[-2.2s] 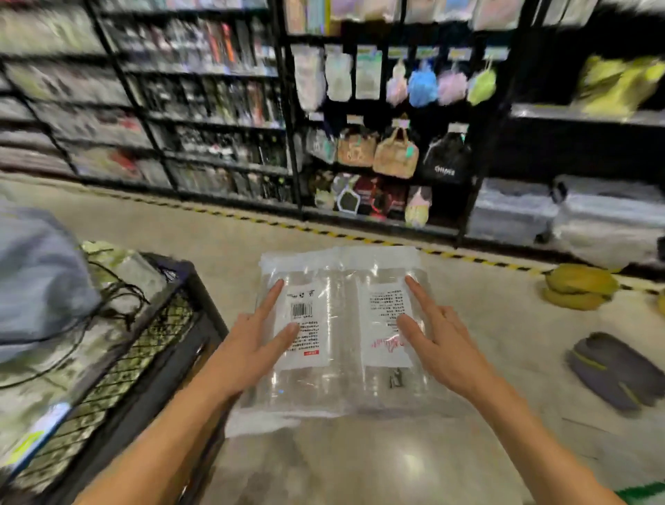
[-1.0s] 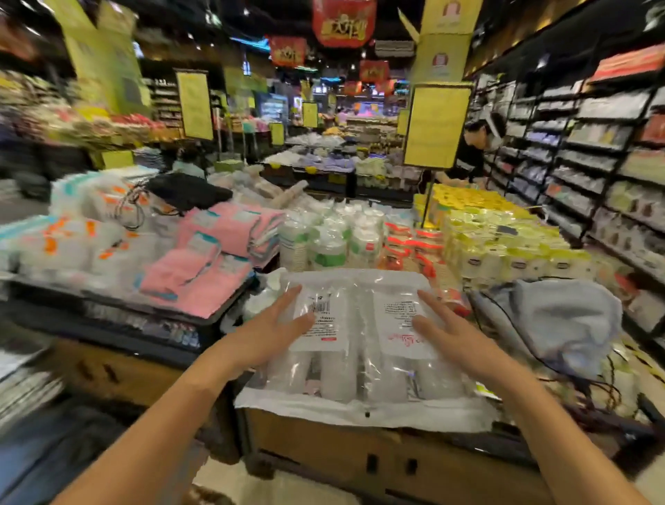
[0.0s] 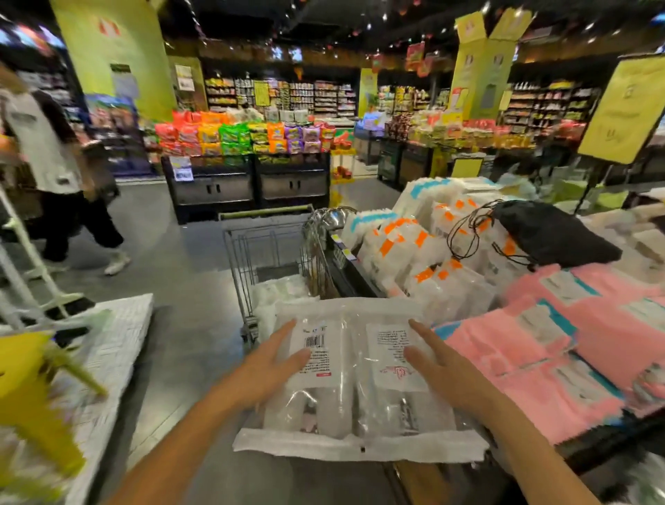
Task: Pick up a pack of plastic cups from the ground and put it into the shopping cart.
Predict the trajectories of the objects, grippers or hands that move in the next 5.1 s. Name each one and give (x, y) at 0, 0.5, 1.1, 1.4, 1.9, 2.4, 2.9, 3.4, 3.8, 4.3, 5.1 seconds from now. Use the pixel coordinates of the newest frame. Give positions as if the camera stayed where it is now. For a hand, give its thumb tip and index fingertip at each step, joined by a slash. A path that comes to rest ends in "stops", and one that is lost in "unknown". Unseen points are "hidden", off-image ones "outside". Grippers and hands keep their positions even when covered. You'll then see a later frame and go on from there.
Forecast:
clear pack of plastic cups, barcode side up: (355, 377) (298, 284) (273, 243) (279, 243) (279, 273) (277, 273) (271, 245) (271, 245) hidden hidden hidden
left hand: (313, 346)/(299, 314) (266, 273)/(255, 258) (253, 240)/(245, 230) (261, 243)/(253, 235) (265, 273)/(257, 267) (266, 270)/(258, 265) (259, 216)/(258, 217) (224, 196)/(221, 200) (161, 203)/(153, 208) outside unknown
right hand: (402, 344)/(406, 318) (329, 270)/(331, 255) (299, 240)/(301, 231) (298, 241)/(299, 233) (296, 269)/(296, 262) (293, 270)/(295, 262) (286, 218)/(289, 221) (247, 193)/(245, 195) (184, 198)/(176, 199) (8, 298)/outside unknown

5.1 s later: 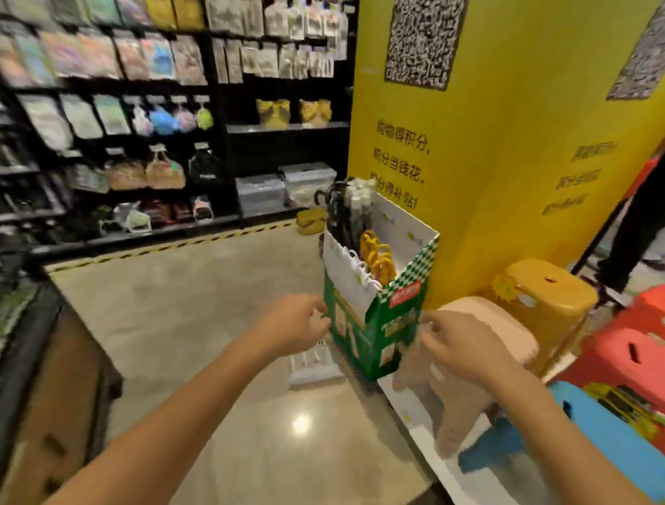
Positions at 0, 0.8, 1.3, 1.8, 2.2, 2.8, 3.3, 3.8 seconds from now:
clear pack of plastic cups, 100 pcs label side up: (314, 363) (314, 363) (314, 363) (314, 363) (311, 362) (292, 313) (232, 199) (174, 149)
left hand: (332, 319)/(328, 312) (263, 257)/(262, 255) (286, 261)/(284, 258) (294, 323)/(290, 315) (297, 355)/(292, 346) (276, 306)/(271, 298) (210, 187)/(200, 179) (148, 135)/(130, 125)
right hand: (420, 329)/(417, 317) (311, 254)/(312, 249) (322, 259)/(321, 255) (325, 324)/(325, 319) (323, 350)/(325, 342) (304, 298)/(305, 291) (248, 179)/(248, 171) (190, 128)/(182, 119)

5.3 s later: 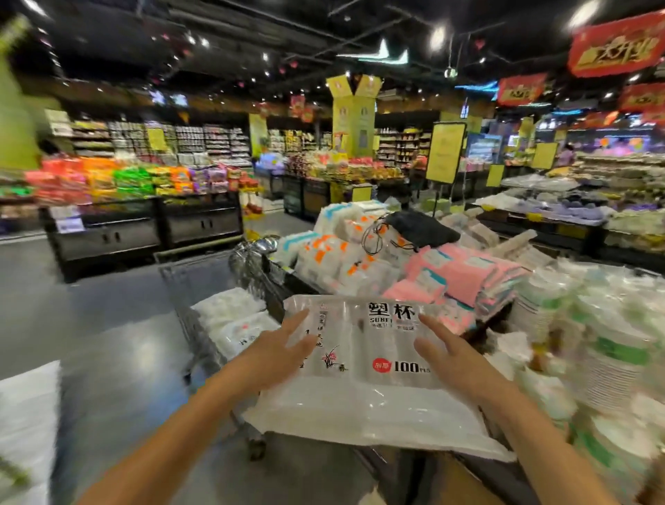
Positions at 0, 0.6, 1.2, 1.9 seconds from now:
clear pack of plastic cups, 100 pcs label side up: (366, 370) (309, 330) (256, 288) (252, 285)
left hand: (317, 333)/(312, 307) (274, 309)/(257, 293) (223, 274)/(215, 264) (229, 280)/(221, 271)
right hand: (414, 335)/(417, 311) (337, 292)/(331, 277) (276, 258)/(276, 248) (264, 268)/(260, 261)

